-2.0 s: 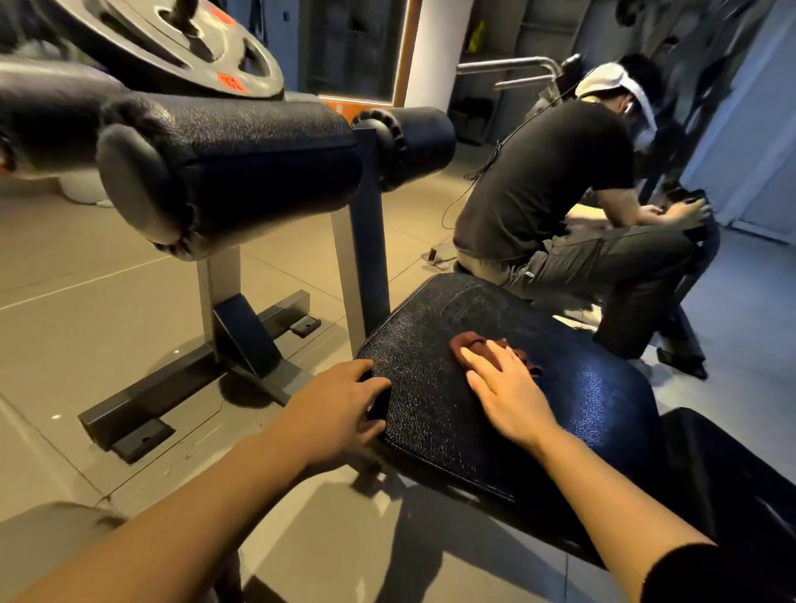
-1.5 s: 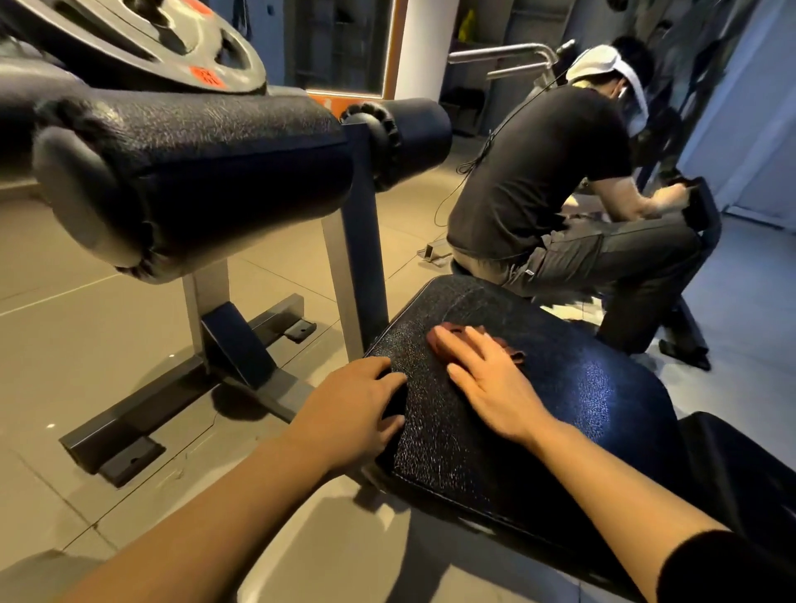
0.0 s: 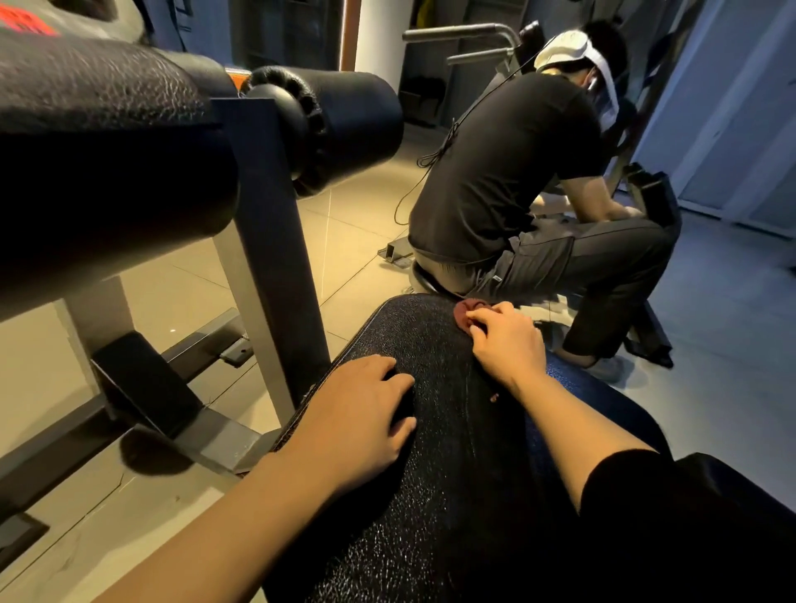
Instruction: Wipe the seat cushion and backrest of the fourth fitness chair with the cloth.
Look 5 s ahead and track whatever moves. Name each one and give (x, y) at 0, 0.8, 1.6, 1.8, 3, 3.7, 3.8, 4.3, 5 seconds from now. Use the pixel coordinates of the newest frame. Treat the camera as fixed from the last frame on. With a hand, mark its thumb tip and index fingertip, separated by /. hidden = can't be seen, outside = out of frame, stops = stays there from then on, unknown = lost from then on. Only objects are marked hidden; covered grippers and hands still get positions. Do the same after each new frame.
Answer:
dark red cloth: (470, 315) (485, 310) (490, 360) (434, 397) (416, 286) (610, 374) (623, 382) (394, 331) (357, 379)
left hand: (428, 410)/(424, 365) (436, 444)/(431, 392) (433, 459)/(433, 404) (430, 446)/(428, 397) (428, 387)/(425, 353) (502, 488)/(495, 448) (480, 492)/(475, 447) (405, 489)/(403, 430) (356, 537)/(354, 466)
right hand: (474, 322)/(470, 308) (504, 336)/(488, 296) (486, 398)/(473, 370) (448, 466)/(423, 427) (408, 307)/(402, 292) (601, 394)/(597, 378) (613, 400)/(610, 385) (386, 364)/(376, 339) (351, 427)/(342, 391)

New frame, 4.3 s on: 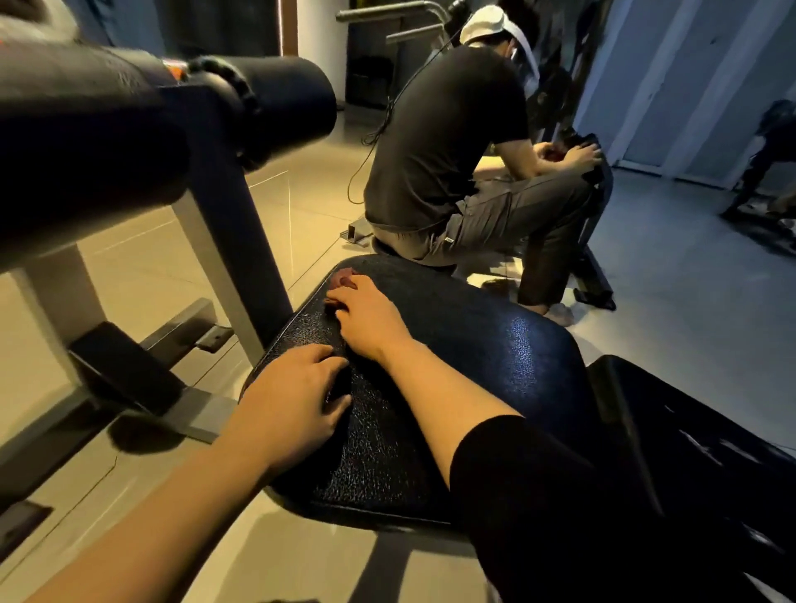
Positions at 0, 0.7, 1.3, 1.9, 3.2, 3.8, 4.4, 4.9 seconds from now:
dark red cloth: (343, 282) (312, 319) (390, 346) (463, 389) (644, 541) (271, 528) (230, 521) (216, 483)
left hand: (358, 393)/(355, 354) (319, 425)/(315, 381) (304, 475)/(305, 408) (310, 504)/(314, 427) (490, 580)/(496, 488) (272, 547)/(256, 460) (218, 526)/(201, 469) (250, 499)/(234, 452)
right hand: (339, 310)/(330, 292) (311, 355)/(302, 331) (375, 389)/(368, 357) (454, 431)/(446, 395) (643, 573)/(626, 515) (283, 555)/(282, 462) (287, 498)/(274, 429) (288, 490)/(277, 427)

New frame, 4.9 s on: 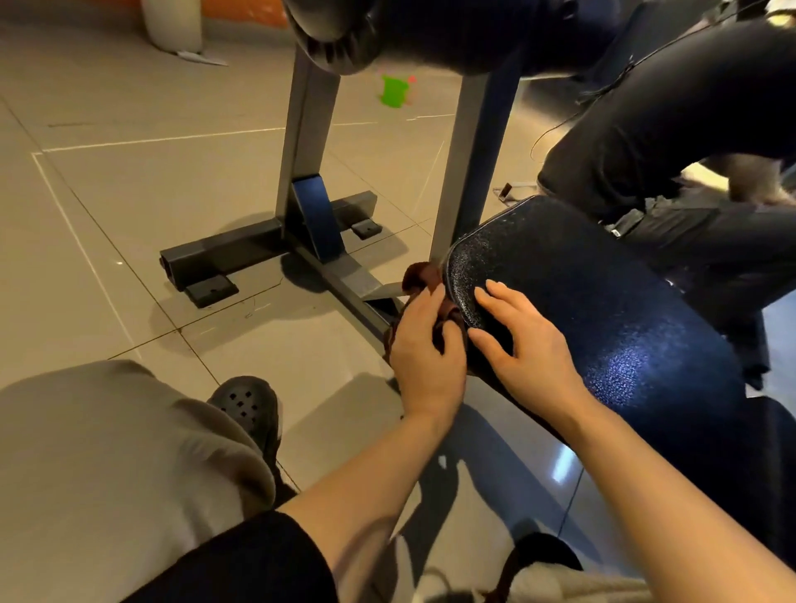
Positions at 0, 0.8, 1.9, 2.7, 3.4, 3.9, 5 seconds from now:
dark red cloth: (423, 298) (446, 339) (432, 272) (451, 242) (392, 290) (398, 317) (420, 328)
left hand: (442, 321)/(442, 284) (458, 340)/(449, 312) (429, 285)/(437, 258) (432, 254)/(451, 238) (426, 286)/(434, 259) (437, 309)/(443, 284) (434, 327)/(431, 303)
right hand: (471, 328)/(475, 284) (473, 328)/(478, 282) (468, 296)/(468, 276) (465, 292)/(463, 267) (466, 291)/(464, 265) (484, 326)/(480, 286) (488, 328)/(482, 288)

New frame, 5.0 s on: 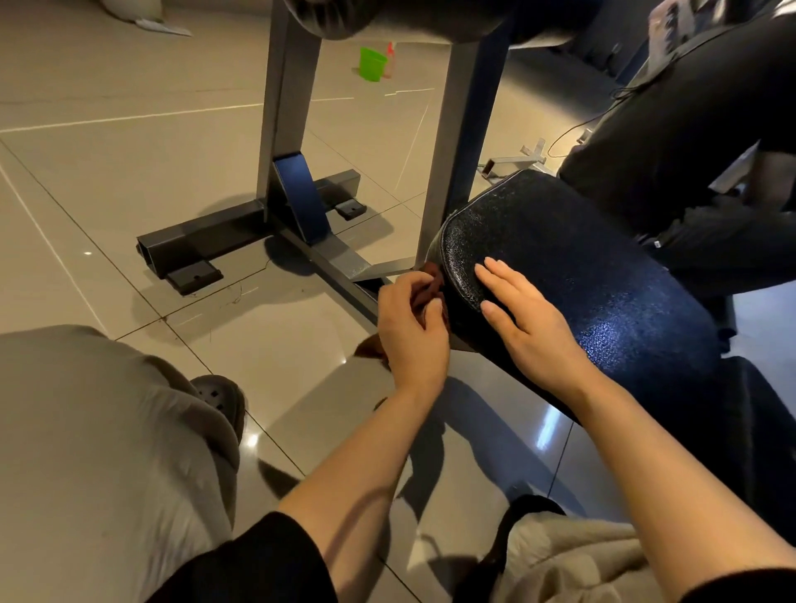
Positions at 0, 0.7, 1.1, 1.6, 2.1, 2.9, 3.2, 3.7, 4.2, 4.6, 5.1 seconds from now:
dark red cloth: (417, 305) (437, 347) (447, 324) (488, 360) (517, 381) (542, 415) (532, 412) (529, 409) (503, 406) (506, 334) (503, 406)
left hand: (430, 303)/(427, 280) (474, 337)/(472, 321) (455, 317)/(456, 302) (473, 338)/(476, 322) (524, 372)/(522, 357) (529, 380)/(535, 365) (513, 382)/(523, 373) (504, 372)/(508, 362) (478, 357)/(478, 351) (549, 356)/(546, 322) (498, 409)/(496, 387)
right hand: (483, 302)/(477, 263) (523, 340)/(518, 297) (550, 357)/(544, 317) (564, 379)/(557, 329) (592, 388)/(580, 344) (588, 396)/(583, 342) (589, 397)/(584, 342) (589, 397)/(582, 342) (587, 398)/(583, 341) (585, 402)/(585, 340) (581, 405)/(586, 340)

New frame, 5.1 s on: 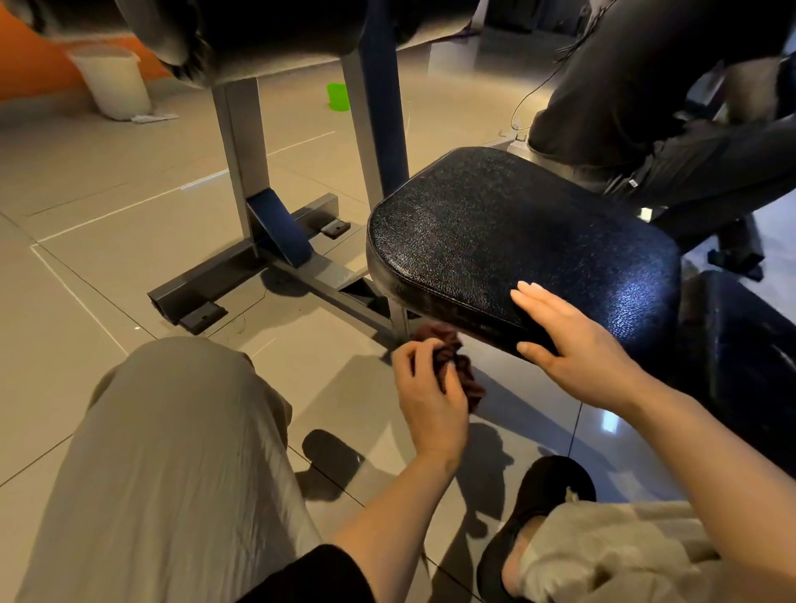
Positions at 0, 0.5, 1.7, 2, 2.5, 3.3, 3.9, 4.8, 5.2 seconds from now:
dark red cloth: (453, 359) (481, 347) (509, 352) (509, 350) (505, 342) (455, 319) (443, 325) (598, 385) (701, 398)
left hand: (449, 363)/(442, 343) (471, 352)/(470, 328) (490, 347)/(486, 332) (503, 351)/(500, 336) (509, 342)/(497, 325) (451, 320)/(430, 298) (453, 326)/(427, 306) (617, 396)/(604, 358) (580, 390)/(610, 355)
right hand: (518, 341)/(510, 282) (517, 346)/(511, 284) (557, 342)/(532, 300) (552, 350)/(539, 299) (553, 353)/(540, 298) (563, 364)/(549, 307) (558, 360)/(548, 305) (582, 423)/(579, 332) (699, 419)/(719, 377)

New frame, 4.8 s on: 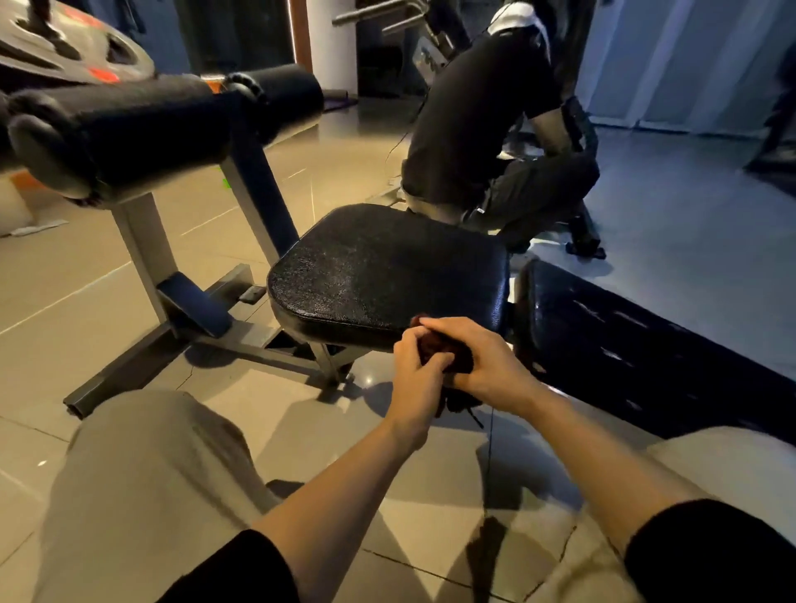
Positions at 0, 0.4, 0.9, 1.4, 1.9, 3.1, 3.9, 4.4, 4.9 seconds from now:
dark red cloth: (442, 352) (516, 345) (462, 346) (480, 356) (450, 358) (463, 358) (399, 356) (445, 359) (438, 374)
left hand: (452, 355)/(443, 333) (440, 361)/(452, 332) (367, 380)/(389, 323) (364, 382)/(385, 324) (350, 385)/(365, 323) (360, 392)/(370, 324) (351, 391)/(367, 328) (356, 394)/(370, 329) (361, 397)/(371, 328)
right hand: (439, 381)/(421, 320) (519, 359)/(521, 328) (452, 369)/(466, 343) (473, 375)/(484, 352) (450, 368)/(454, 353) (463, 361)/(469, 350) (393, 364)/(404, 346) (441, 357)/(460, 349) (453, 361)/(459, 355)

